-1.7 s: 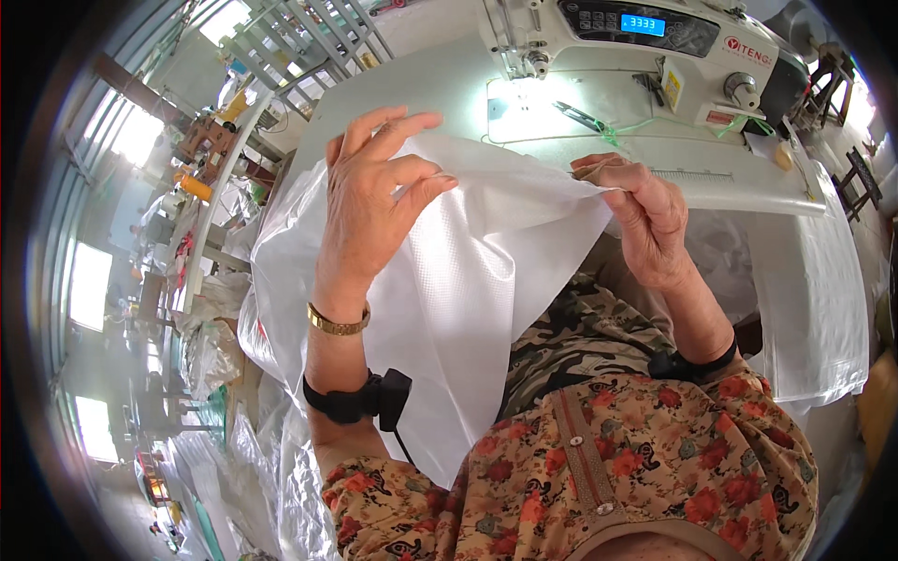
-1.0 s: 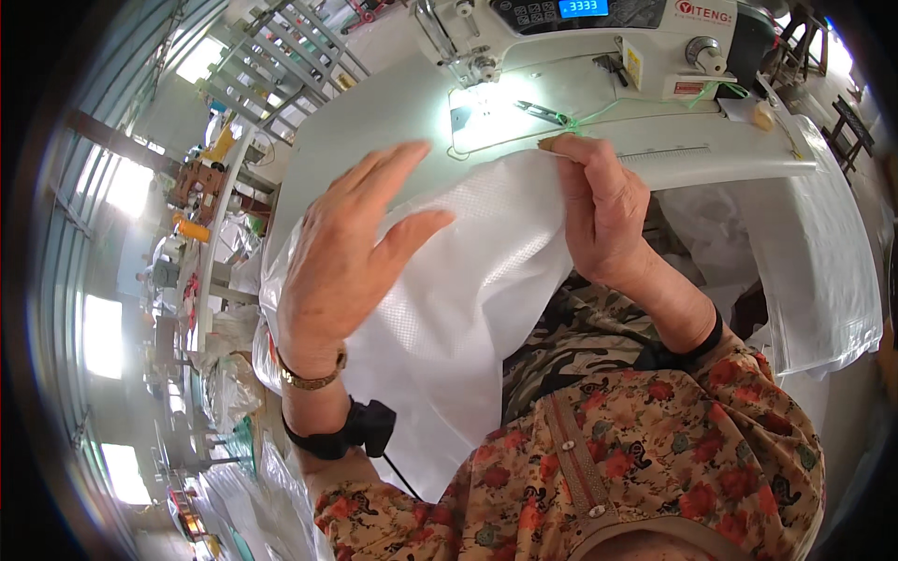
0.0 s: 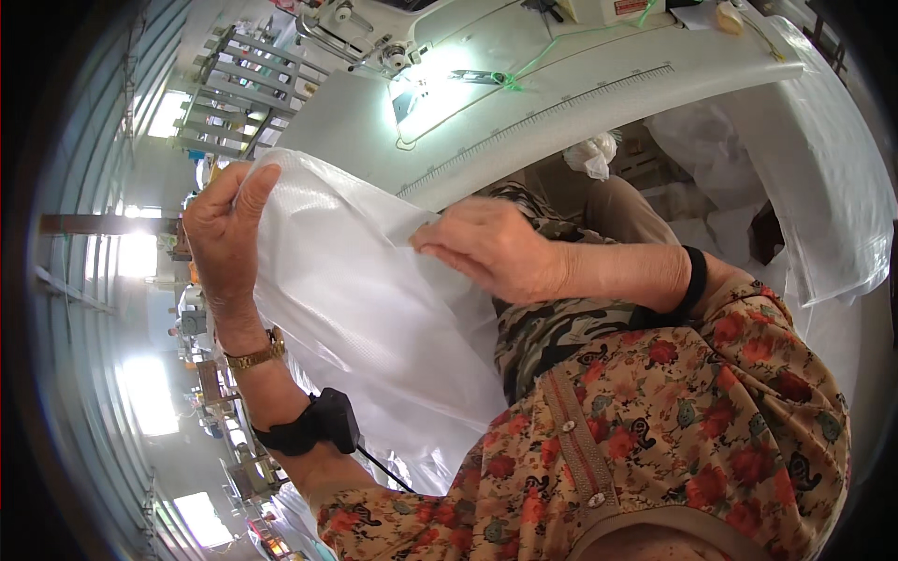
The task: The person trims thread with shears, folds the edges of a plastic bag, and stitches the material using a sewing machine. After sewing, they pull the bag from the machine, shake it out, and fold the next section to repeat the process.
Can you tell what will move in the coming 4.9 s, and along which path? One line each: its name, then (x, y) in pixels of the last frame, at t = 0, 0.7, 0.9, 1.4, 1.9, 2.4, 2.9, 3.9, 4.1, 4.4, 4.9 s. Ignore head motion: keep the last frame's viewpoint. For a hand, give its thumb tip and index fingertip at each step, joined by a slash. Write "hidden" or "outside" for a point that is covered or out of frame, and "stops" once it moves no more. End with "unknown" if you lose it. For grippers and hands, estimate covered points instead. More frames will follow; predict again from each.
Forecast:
white woven plastic bag: (379, 316) (374, 311) (378, 310) (379, 309) (378, 307) (369, 291) (486, 275) (491, 284) (495, 290) (486, 271) (471, 266)
left hand: (272, 169)/(271, 171) (265, 165)/(267, 179) (268, 164)/(270, 180) (259, 168)/(255, 202) (229, 178)/(236, 201) (226, 148)/(226, 165) (453, 151)/(428, 182) (482, 130)/(464, 159) (484, 130)/(465, 159) (458, 116)/(447, 139) (414, 87)/(407, 117)
right hand: (436, 261)/(425, 234) (415, 294)/(409, 267) (394, 268)/(379, 255) (416, 262)/(431, 272) (421, 233)/(429, 210) (446, 244)/(452, 248) (565, 219)/(564, 185) (529, 182)/(499, 125) (529, 184)/(504, 128) (495, 157)/(497, 131) (448, 116)/(439, 89)

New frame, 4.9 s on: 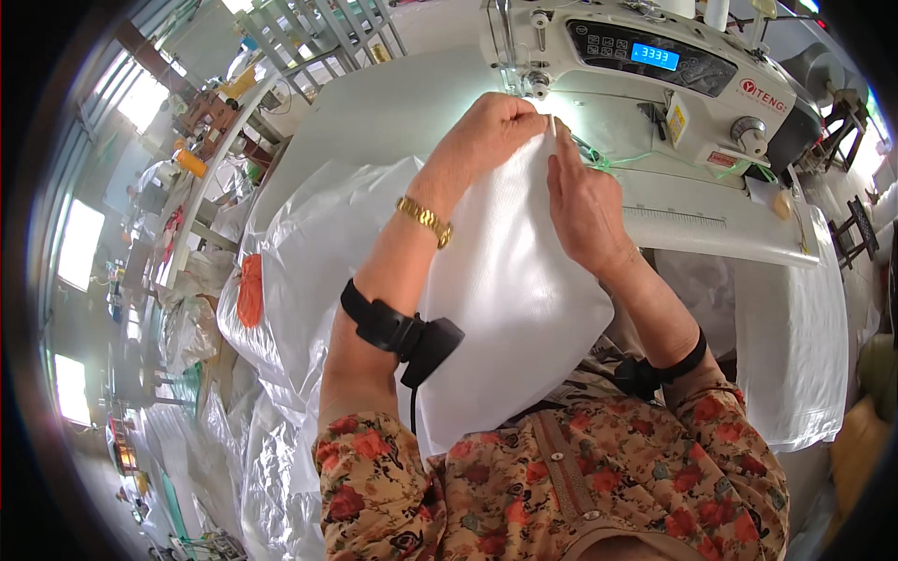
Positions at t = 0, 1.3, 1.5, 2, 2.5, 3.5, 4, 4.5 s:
white woven plastic bag: (498, 302) (504, 279) (498, 286) (473, 287) (473, 272) (466, 272) stops
left hand: (544, 122)/(517, 141) (521, 138)/(510, 133) (535, 184)/(525, 157) (523, 183)/(516, 146) (521, 175)/(516, 148) (510, 167)/(507, 147) (510, 167)/(511, 149) (507, 159)/(501, 138)
right hand: (553, 165)/(558, 136) (535, 159)/(533, 151) (533, 164)/(535, 155) (525, 156)/(530, 152) (521, 155)/(528, 152) (525, 108)/(532, 103) (527, 105)/(532, 104) (520, 111)/(526, 111)

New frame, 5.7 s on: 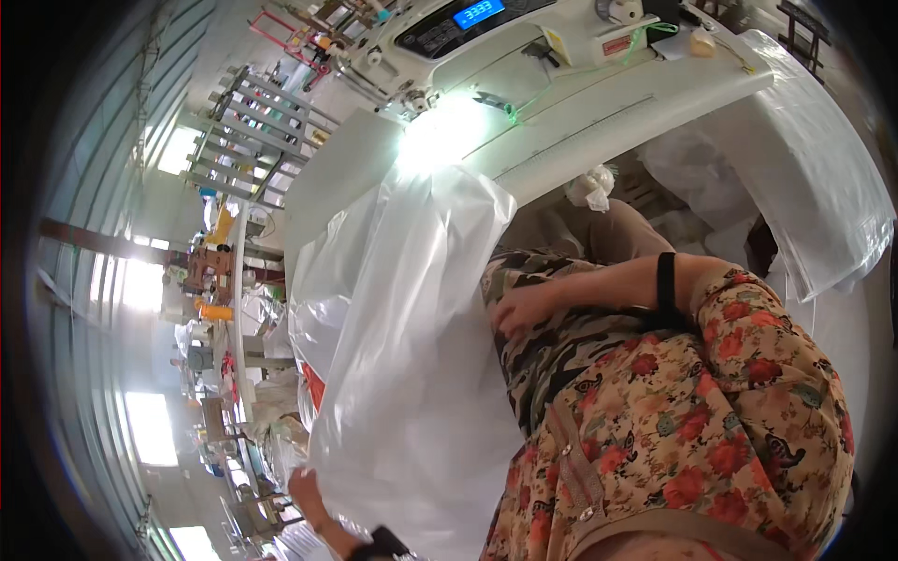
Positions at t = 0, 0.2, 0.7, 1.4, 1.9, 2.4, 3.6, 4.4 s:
white woven plastic bag: (414, 351) (427, 329) (451, 311) (467, 321) (433, 330) (431, 353) (457, 349) (463, 334)
left hand: (307, 479)/(295, 469) (334, 363)/(325, 346) (386, 314)/(382, 308) (519, 409)/(509, 412) (355, 489)/(352, 480) (359, 470)/(344, 455) (407, 402)/(409, 397) (473, 387)/(465, 391)
right hand: (501, 322)/(495, 320) (517, 225)/(515, 204) (531, 321)/(533, 319) (566, 284)/(567, 281) (440, 408)/(432, 417) (434, 323)/(439, 300) (473, 368)/(488, 363) (522, 379)/(531, 385)

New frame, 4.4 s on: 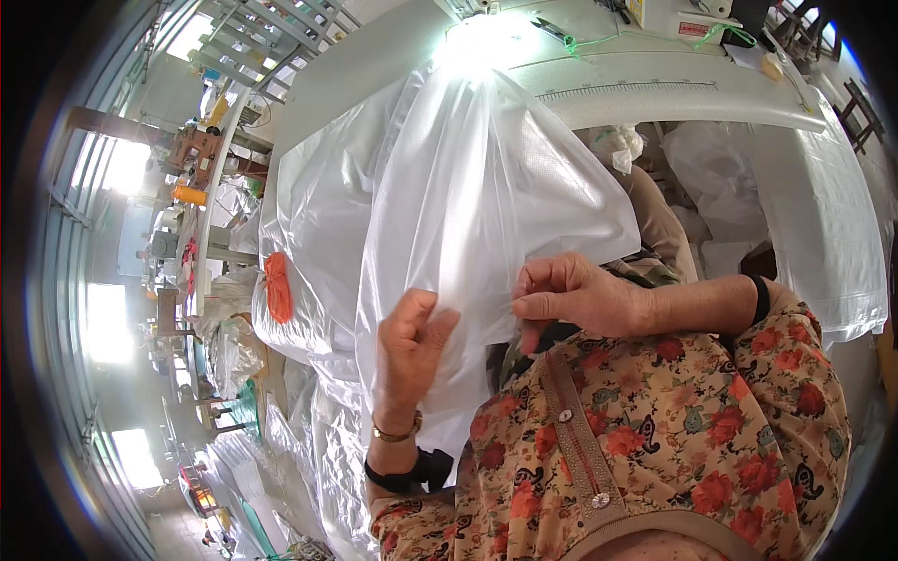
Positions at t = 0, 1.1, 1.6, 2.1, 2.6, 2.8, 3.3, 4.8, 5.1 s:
white woven plastic bag: (456, 245) (475, 233) (463, 242) (446, 248) (447, 243) (440, 229) (408, 227) (438, 207) (442, 190)
left hand: (453, 310)/(443, 313) (490, 318)/(500, 317) (463, 300)/(469, 308) (500, 301)/(501, 303) (471, 316)/(466, 323) (396, 304)/(399, 302) (468, 334)/(475, 324) (537, 293)/(539, 286) (524, 239)/(525, 235)
right hand: (516, 308)/(520, 318) (522, 348)/(509, 335) (625, 221)/(630, 207) (534, 344)/(540, 331) (528, 344)/(512, 319) (490, 216)/(489, 189) (428, 282)/(411, 271) (509, 115)/(506, 110) (493, 82)/(490, 80)

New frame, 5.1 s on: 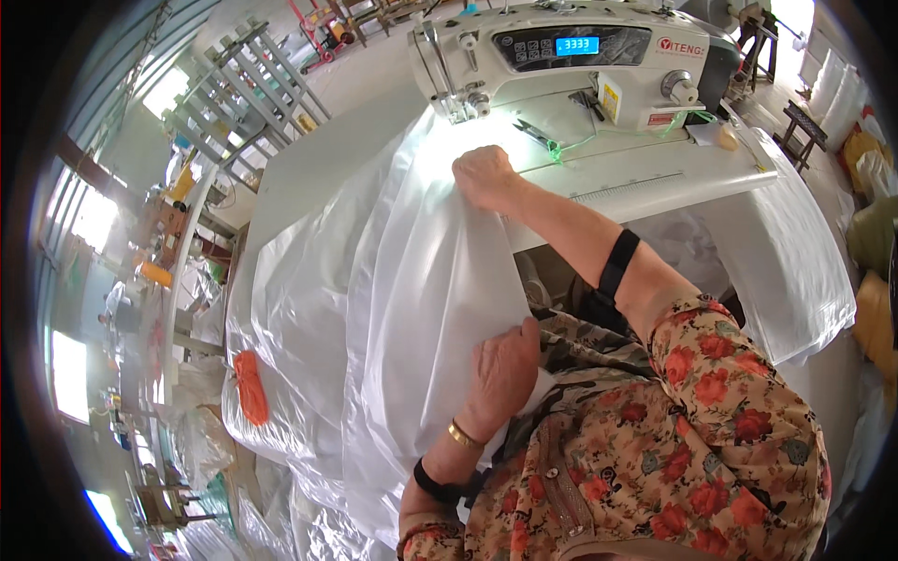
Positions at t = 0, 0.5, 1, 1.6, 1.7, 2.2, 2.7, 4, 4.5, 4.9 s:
white woven plastic bag: (435, 302) (422, 340) (424, 301) (409, 285) (405, 287) (410, 287) (407, 290) (448, 293) (451, 289) (444, 280)
left hand: (524, 346)/(525, 343) (550, 332)/(545, 333) (530, 321)/(527, 318) (502, 285)/(495, 282) (503, 285)/(497, 283) (510, 281)/(503, 281) (505, 285)/(500, 283) (445, 162)/(441, 162) (448, 178)/(441, 178) (438, 172)/(432, 173)
right hand: (475, 186)/(471, 184) (504, 213)/(500, 211) (500, 230)/(496, 223) (474, 204)/(474, 204) (475, 204)/(474, 204) (481, 200)/(474, 197) (471, 201)/(469, 197) (520, 235)/(519, 234) (524, 239)/(520, 237) (507, 236)/(500, 228)

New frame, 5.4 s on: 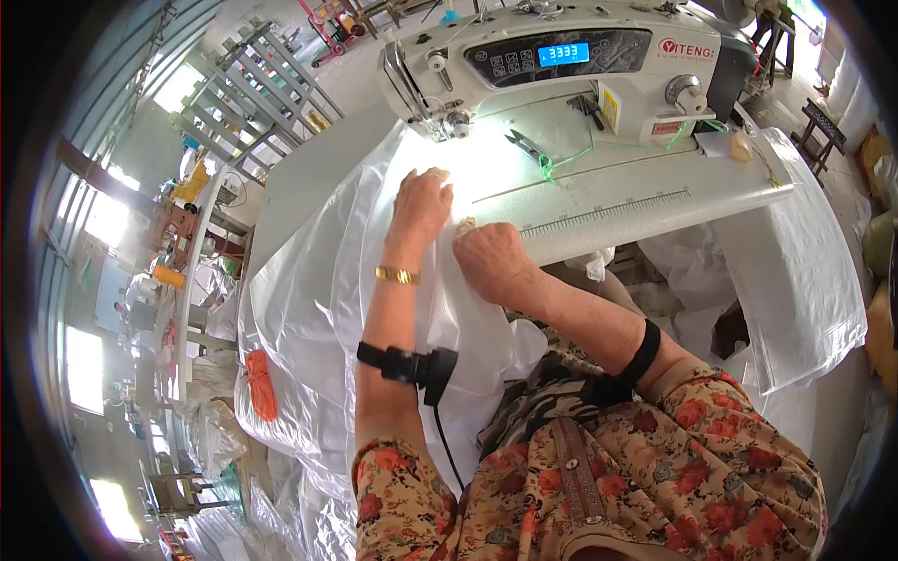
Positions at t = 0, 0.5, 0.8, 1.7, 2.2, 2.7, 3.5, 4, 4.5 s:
white woven plastic bag: (442, 309) (435, 323) (436, 312) (409, 334) (388, 362) (402, 353) (402, 358) (407, 360) (416, 370)
left hand: (448, 185)/(446, 177) (440, 197)/(436, 203) (437, 186)/(430, 193) (489, 443)/(490, 422) (350, 467)/(319, 488) (340, 441)/(327, 435) (362, 548)/(374, 518) (379, 523)/(375, 514) (459, 462)/(442, 444)
right hand: (481, 262)/(478, 262) (456, 240)/(459, 240) (456, 220)/(458, 222) (533, 302)/(534, 279) (512, 338)/(510, 332) (594, 321)/(599, 318) (452, 459)/(450, 463) (452, 478)/(458, 484) (484, 491)/(489, 491)

